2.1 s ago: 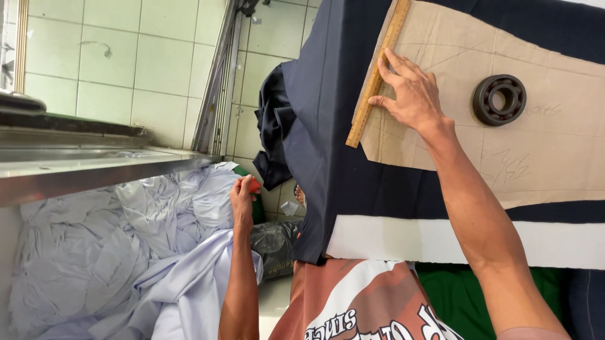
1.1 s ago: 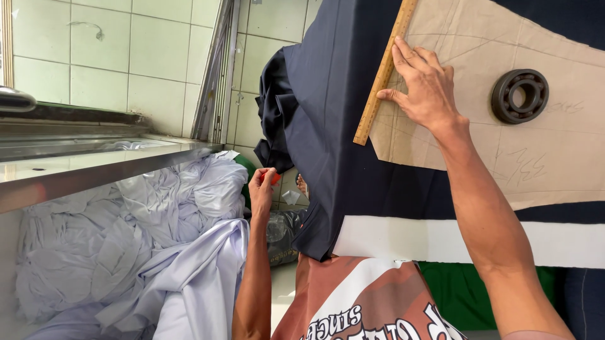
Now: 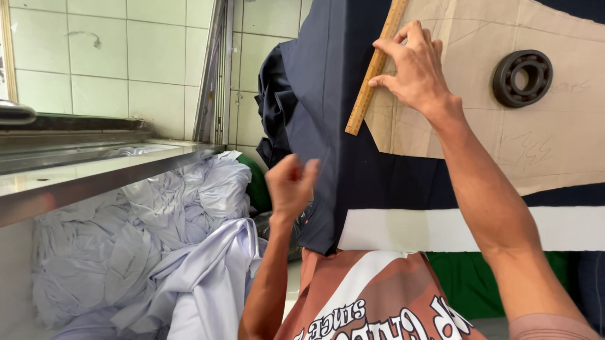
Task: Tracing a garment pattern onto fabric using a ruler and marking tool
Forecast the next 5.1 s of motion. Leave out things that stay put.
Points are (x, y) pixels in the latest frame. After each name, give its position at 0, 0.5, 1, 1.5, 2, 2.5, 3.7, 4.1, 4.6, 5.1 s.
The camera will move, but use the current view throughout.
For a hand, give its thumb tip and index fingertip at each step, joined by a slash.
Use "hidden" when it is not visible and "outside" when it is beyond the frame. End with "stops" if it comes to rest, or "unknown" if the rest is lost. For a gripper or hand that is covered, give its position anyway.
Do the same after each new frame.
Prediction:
wooden ruler: (379, 59) (373, 49) (410, 39) (418, 53) (389, 47) (384, 49) stops
red tailor's chalk: (296, 174) hidden hidden hidden (325, 170) (305, 164) (289, 167) (286, 166) (284, 164) (269, 126)
left hand: (315, 160)/(295, 180) (399, 165)/(391, 135) (397, 170)/(388, 133) (383, 168)/(372, 147) (353, 161)/(343, 148) (335, 153)/(327, 142) (313, 157)/(307, 147) (311, 156)/(305, 148) (308, 155)/(303, 147) (262, 114)/(272, 108)
right hand: (369, 88)/(377, 43) (353, 73)/(368, 52) (408, 53)/(411, 22) (408, 73)/(441, 34) (375, 86)/(396, 31) (373, 87)/(390, 30) stops

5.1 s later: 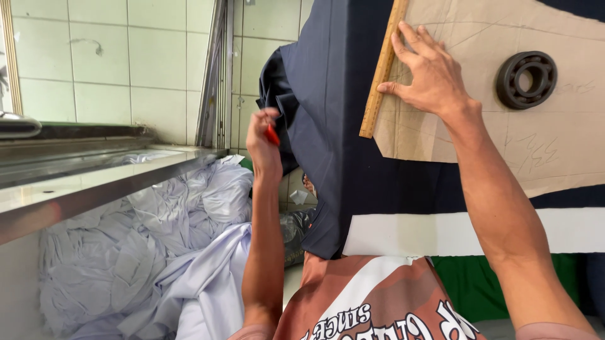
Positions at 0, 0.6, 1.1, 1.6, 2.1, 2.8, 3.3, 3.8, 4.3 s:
wooden ruler: (385, 60) (387, 51) (387, 52) (388, 50) (387, 55) (383, 62) (397, 90) (426, 113) (408, 121)
red tailor's chalk: (271, 135) outside outside (371, 58) (345, 151) hidden hidden (459, 276) (450, 259)
left hand: (265, 124)/(274, 118) outside outside (374, 59)/(373, 54) (345, 148)/(355, 131) outside (438, 311)/(459, 326) (461, 266)/(477, 262) (453, 254)/(466, 251)
right hand: (376, 91)/(393, 34) (378, 89)/(394, 32) (378, 88)/(393, 35) (378, 90)/(394, 34) (375, 93)/(392, 36) (355, 112)/(369, 123) (388, 130)/(394, 114) (471, 133)/(467, 117) (447, 140)/(413, 120)

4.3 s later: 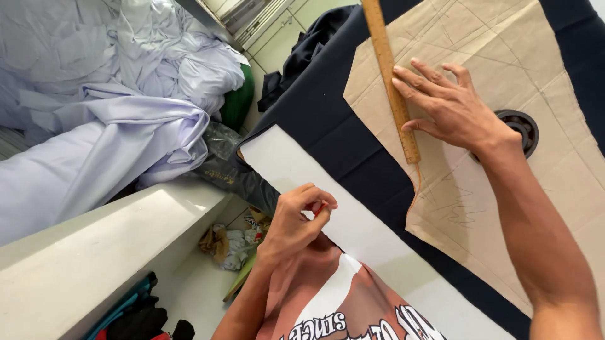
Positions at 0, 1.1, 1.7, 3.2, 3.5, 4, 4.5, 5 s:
red tailor's chalk: (318, 208) (328, 83) (340, 121) (343, 109) (349, 105) (344, 58) (346, 52) (351, 59)
left hand: (324, 207)/(335, 209) (328, 78)/(324, 68) (335, 119)/(343, 107) (341, 108)/(340, 95) (349, 103)/(347, 91) (344, 56)/(340, 45) (347, 49)/(342, 40) (354, 55)/(350, 52)
right hand: (405, 126)/(395, 80) (404, 119)/(389, 76) (402, 118)/(388, 78) (405, 115)/(383, 76) stops

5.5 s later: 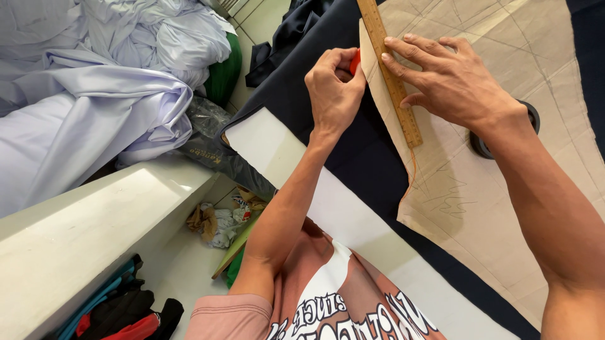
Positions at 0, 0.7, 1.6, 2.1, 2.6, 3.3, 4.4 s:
wooden ruler: (386, 59) (389, 63) (391, 70) (398, 84) (399, 88) (399, 89) (410, 109)
red tailor's chalk: (356, 62) (358, 76) (368, 95) (368, 108) (371, 107) (372, 109) (381, 130)
left hand: (362, 62)/(362, 54) (363, 72)/(364, 65) (374, 96)/(376, 94) (371, 106)/(373, 102) (379, 103)/(377, 99) (378, 105)/(377, 104) (382, 126)/(383, 122)
right hand: (409, 101)/(384, 59) (414, 106)/(389, 63) (409, 107)/(388, 63) (420, 121)/(398, 79) (416, 127)/(399, 86) (413, 126)/(398, 86) (428, 143)/(409, 109)

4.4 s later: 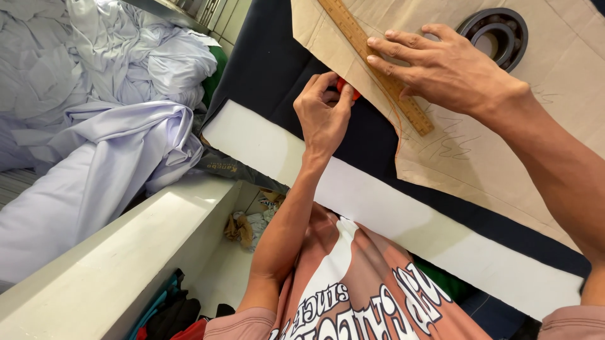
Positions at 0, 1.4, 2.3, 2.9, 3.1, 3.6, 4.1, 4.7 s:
wooden ruler: (372, 59) (379, 67) (390, 83) (404, 95) (404, 96) (406, 99) (412, 106) (413, 109)
red tailor's chalk: (347, 90) (372, 113) (380, 114) (384, 118) (385, 119) (389, 126) (389, 126) (390, 134)
left hand: (346, 85)/(346, 81) (374, 106)/(371, 101) (381, 107)/(381, 107) (386, 111)/(385, 110) (388, 112)/(388, 109) (390, 121)/(391, 113) (392, 121)/(391, 115) (393, 130)/(394, 119)
right hand: (404, 89)/(369, 59) (407, 89)/(374, 66) (415, 111)/(389, 81) (418, 131)/(402, 93) (418, 129)/(402, 93) (418, 132)/(405, 93) (414, 146)/(413, 106) (413, 150)/(413, 106)

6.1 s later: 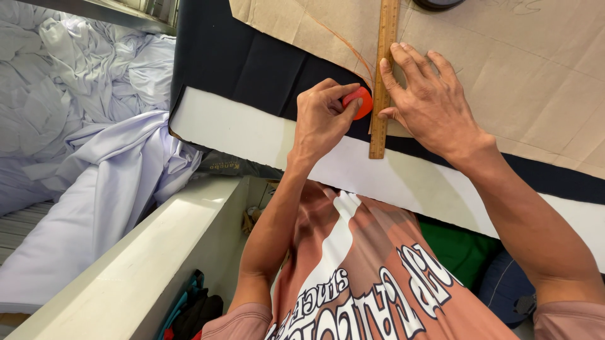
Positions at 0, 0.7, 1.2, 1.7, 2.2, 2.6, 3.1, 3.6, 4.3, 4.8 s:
wooden ruler: (384, 69) (384, 69) (387, 63) (388, 53) (387, 56) (388, 56) (389, 59) (388, 65) (389, 67) (388, 71)
red tailor's chalk: (357, 102) (355, 111) hidden hidden hidden hidden hidden (340, 100) (348, 83) (362, 87)
black metal ball bearing: (439, 1) (439, 1) (439, 1) outside outside outside (510, 11) stops
left hand: (357, 98)/(361, 85) (353, 108)/(361, 97) (385, 51)/(395, 36) (371, 62)/(403, 19) (372, 64)/(404, 20) (373, 66)/(404, 22) (378, 65)/(405, 21) (340, 95)/(339, 78) (351, 75)/(341, 65) (361, 89)/(356, 71)
right hand: (383, 116)/(385, 64) (383, 116)/(387, 63) (385, 117)/(387, 68) outside outside (455, 18)/outside (379, 131)/(376, 93) (376, 130)/(382, 85) stops

